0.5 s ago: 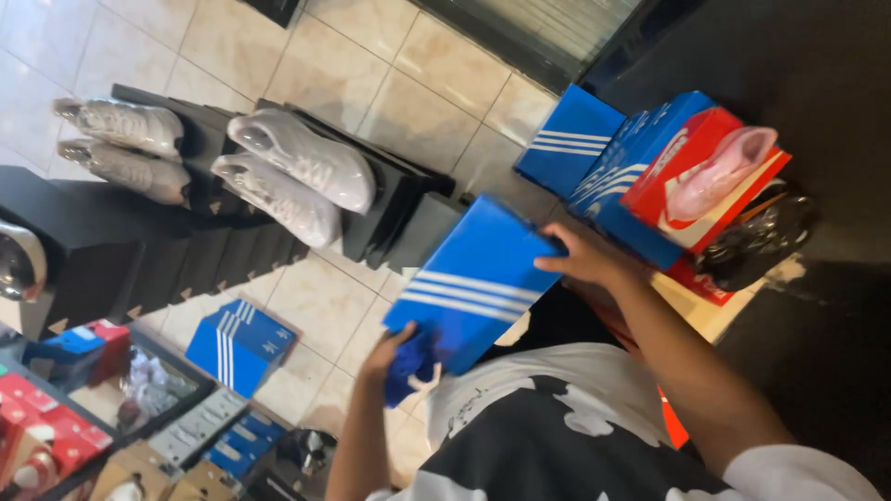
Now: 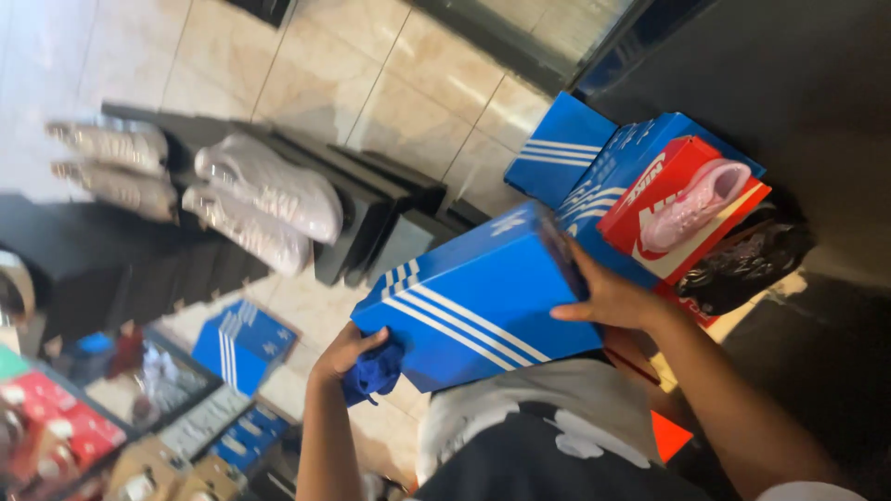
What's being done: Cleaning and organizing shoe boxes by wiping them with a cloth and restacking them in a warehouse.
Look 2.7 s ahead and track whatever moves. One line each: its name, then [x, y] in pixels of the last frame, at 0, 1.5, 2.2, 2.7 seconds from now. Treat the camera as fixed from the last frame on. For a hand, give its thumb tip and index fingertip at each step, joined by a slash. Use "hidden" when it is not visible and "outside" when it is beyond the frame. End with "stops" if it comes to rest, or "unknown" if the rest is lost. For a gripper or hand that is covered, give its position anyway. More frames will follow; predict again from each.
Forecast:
blue Adidas shoe box: [480, 299] [556, 162] [573, 143] [562, 149]
blue cloth: [373, 373] [493, 164] [503, 177] [496, 192]
left hand: [392, 329]/[389, 307] [526, 147]/[526, 137] [525, 155]/[518, 146] [516, 174]/[508, 158]
right hand: [546, 312]/[562, 231] [526, 215]/[510, 215] [554, 178]/[532, 174] [547, 187]/[522, 192]

